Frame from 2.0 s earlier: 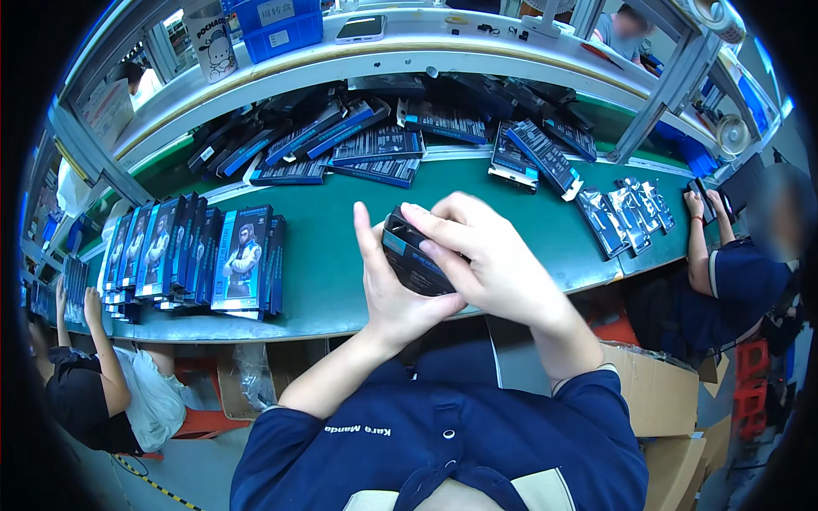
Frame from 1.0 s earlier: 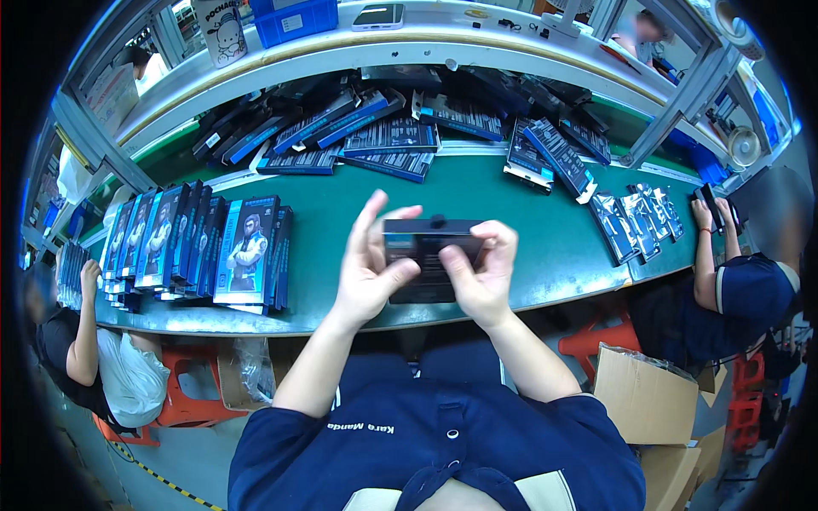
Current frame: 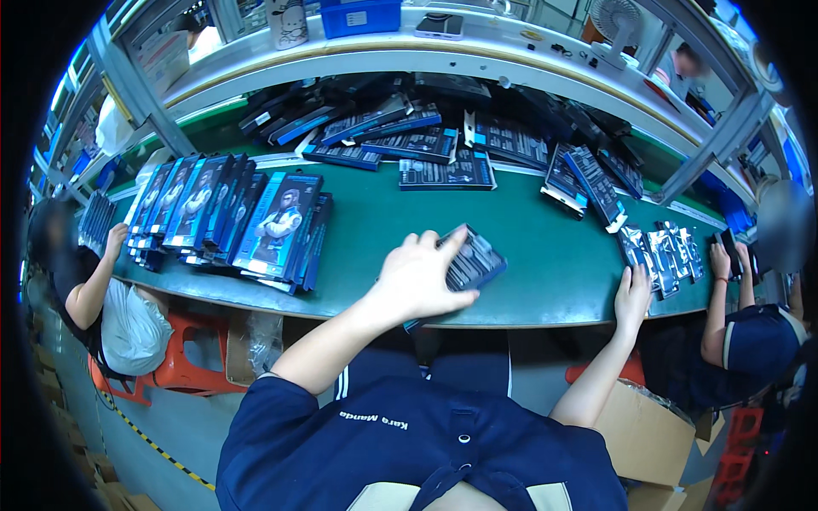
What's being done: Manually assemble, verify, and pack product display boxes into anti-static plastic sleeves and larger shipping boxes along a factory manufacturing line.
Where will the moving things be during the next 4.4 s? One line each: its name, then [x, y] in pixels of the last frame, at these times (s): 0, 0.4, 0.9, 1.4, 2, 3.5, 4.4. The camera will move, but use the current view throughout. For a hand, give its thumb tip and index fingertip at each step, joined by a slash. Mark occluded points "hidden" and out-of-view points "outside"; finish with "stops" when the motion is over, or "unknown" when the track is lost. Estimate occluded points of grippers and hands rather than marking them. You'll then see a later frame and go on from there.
blue and black product box: [450, 271] [504, 300] [449, 281] [479, 256] [443, 266] [434, 285] [421, 291]
black tray in clear sleeve: [636, 258] [628, 281] [628, 279] [560, 265] [535, 272] stops
left hand: [471, 292]/[462, 228] [488, 374]/[500, 370] [460, 281]/[473, 243] [486, 293]/[497, 204] [472, 285]/[487, 208] [458, 318]/[493, 252] [462, 322]/[493, 260]
right hand: [628, 265]/[632, 262] [630, 295]/[665, 309] [638, 294]/[671, 291] [587, 274]/[596, 249] [512, 265]/[515, 243] [493, 300]/[501, 244] [505, 260]/[492, 233]

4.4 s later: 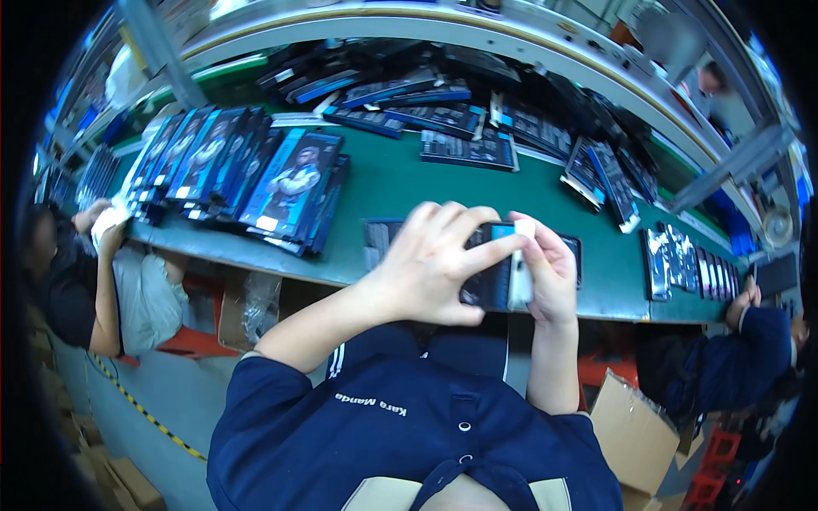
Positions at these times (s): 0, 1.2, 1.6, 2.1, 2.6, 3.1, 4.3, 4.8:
blue and black product box: [447, 259] [471, 236] [474, 241] [484, 256] [475, 266] [472, 248] [491, 227] [305, 162]
black tray in clear sleeve: [547, 259] [567, 277] [600, 295] [537, 246] [572, 240] [575, 244] hidden hidden
left hand: [479, 299]/[520, 238] [485, 274]/[494, 188] [492, 269]/[505, 189] [494, 312]/[507, 192] [476, 314]/[504, 178] [484, 281]/[502, 160] [473, 227]/[452, 189] [328, 192]/[304, 148]
right hand: [527, 241]/[516, 213] [583, 293]/[622, 299] [623, 311]/[633, 298] [577, 258]/[583, 240] [627, 250]/[668, 221] [611, 251]/[657, 196] [503, 231]/[532, 220] [451, 202]/[472, 163]

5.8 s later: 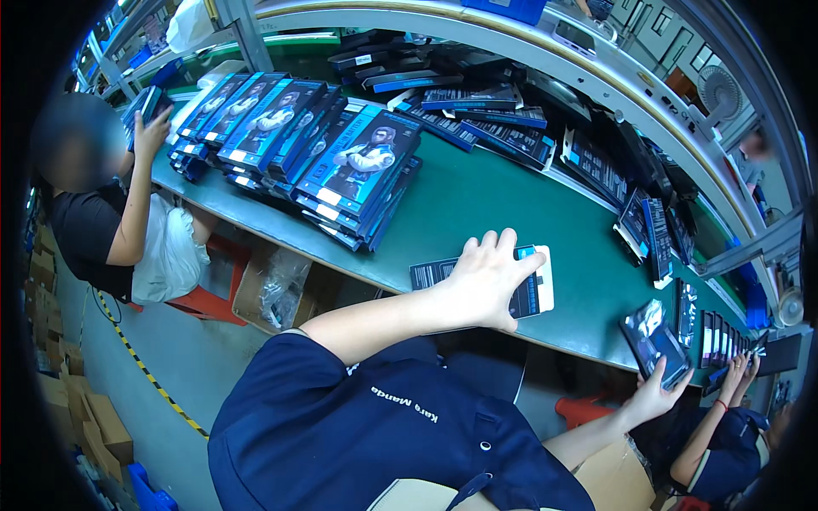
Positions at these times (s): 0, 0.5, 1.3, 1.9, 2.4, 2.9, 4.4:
blue and black product box: [482, 284] [524, 299] [519, 293] [562, 271] [562, 262] [434, 157] [364, 156]
black tray in clear sleeve: [656, 342] [628, 291] [632, 311] hidden hidden hidden hidden
blue and black product box: [633, 226] [633, 226] [633, 226] [633, 226] [633, 226] [636, 221] [567, 304]
black tray in clear sleeve: [685, 314] [685, 314] [685, 314] [685, 314] [685, 314] [685, 314] [614, 310]
left hand: [508, 319]/[533, 256] [540, 349]/[586, 250] [546, 341]/[587, 225] [557, 281]/[525, 231] [538, 248]/[528, 239] [433, 228]/[425, 152] [539, 344]/[593, 257]
right hand: [663, 354]/[685, 359] [646, 315]/[660, 293] [635, 313]/[683, 261] [578, 267]/[594, 244] [552, 262]/[579, 262] [603, 241]/[618, 219] [642, 318]/[663, 296]

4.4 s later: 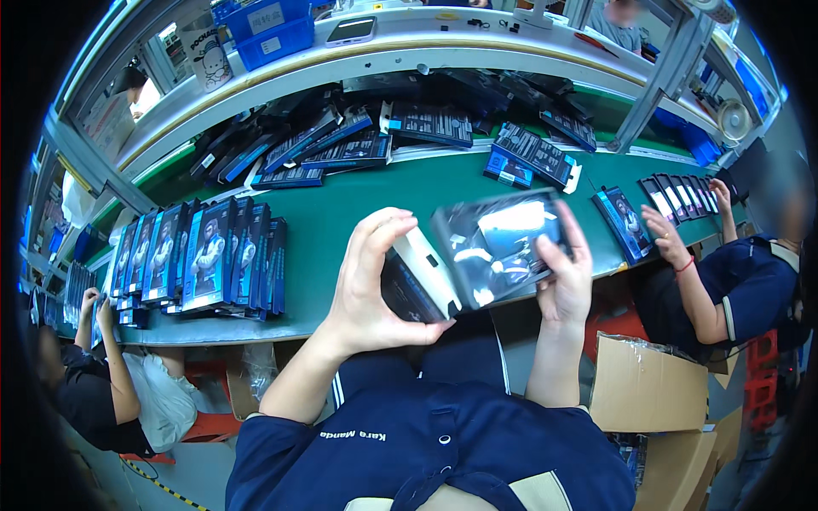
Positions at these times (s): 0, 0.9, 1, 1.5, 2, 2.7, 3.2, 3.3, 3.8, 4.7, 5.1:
blue and black product box: [415, 275] [410, 252] [409, 256] [418, 257] [208, 238] [201, 247] hidden hidden hidden hidden hidden
blue and black product box: [624, 224] [624, 224] [624, 224] [624, 224] [627, 216] [355, 273] [207, 217] [183, 247] [183, 254] stops
left hand: [441, 319]/[416, 218] [423, 267]/[366, 230] [398, 240]/[358, 211] [418, 301]/[413, 246] [235, 262]/[200, 234] [387, 307]/[373, 261] [253, 240]/[222, 205] [216, 232]/[201, 217] [321, 249]/[289, 231] [294, 239]/[281, 232] [290, 245]/[278, 233]
right hand: [545, 233]/[564, 198] [440, 234]/[426, 222] [436, 232]/[434, 221] [432, 247]/[459, 219] [619, 213]/[640, 212] [484, 249]/[495, 233] [470, 262]/[478, 238] [470, 261]/[479, 237] [472, 262]/[480, 238] [476, 262]/[481, 238] [508, 254]/[504, 257]

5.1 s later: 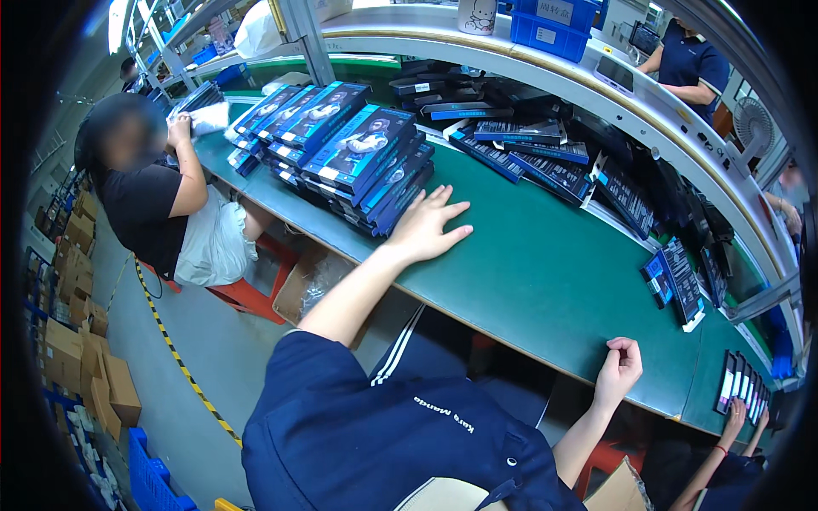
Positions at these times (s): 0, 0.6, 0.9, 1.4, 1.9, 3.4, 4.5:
small bunch of blue product boxes: hidden hidden hidden hidden hidden outside [683, 399]
left hand: [457, 212]/[450, 193] [453, 209]/[449, 190] [459, 215]/[450, 188] [581, 329]/[601, 291] [567, 402]/[604, 389] [545, 393]/[570, 396] [639, 388]/[675, 382]
right hand: [615, 349]/[611, 349] [614, 346]/[610, 346] [609, 343]/[608, 338] [608, 321]/[625, 308] [634, 381]/[651, 378] outside outside

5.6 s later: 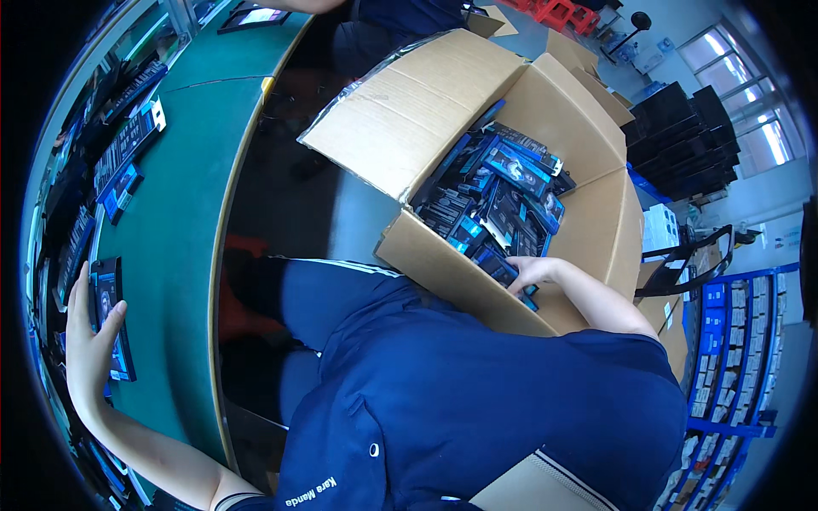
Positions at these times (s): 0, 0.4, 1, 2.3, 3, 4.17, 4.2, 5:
small bunch of blue product boxes: [110, 319] [112, 322] [111, 322] [89, 376] hidden hidden hidden hidden
thick bunch of blue product boxes: [501, 266] [505, 246] [462, 203] [536, 86] [87, 341] [106, 362] stops
blue and black product box: hidden hidden hidden hidden hidden [149, 309] [154, 308] [178, 373]
black tray in clear sleeve: hidden hidden hidden hidden [218, 26] [218, 26] [218, 26] [235, 141]
left hand: [113, 307]/[84, 263] [114, 313]/[87, 268] [125, 312]/[92, 269] [260, 297]/[145, 172] [94, 420]/[102, 403] [211, 287]/[153, 263] [222, 293]/[162, 263] [215, 347]/[154, 319]
right hand: [505, 303]/[498, 263] [514, 266]/[500, 249] [450, 204]/[450, 215] [607, 117]/[573, 83] [58, 261]/[71, 265] [175, 154]/[201, 167] [189, 124]/[207, 132] [243, 128]/[262, 87]

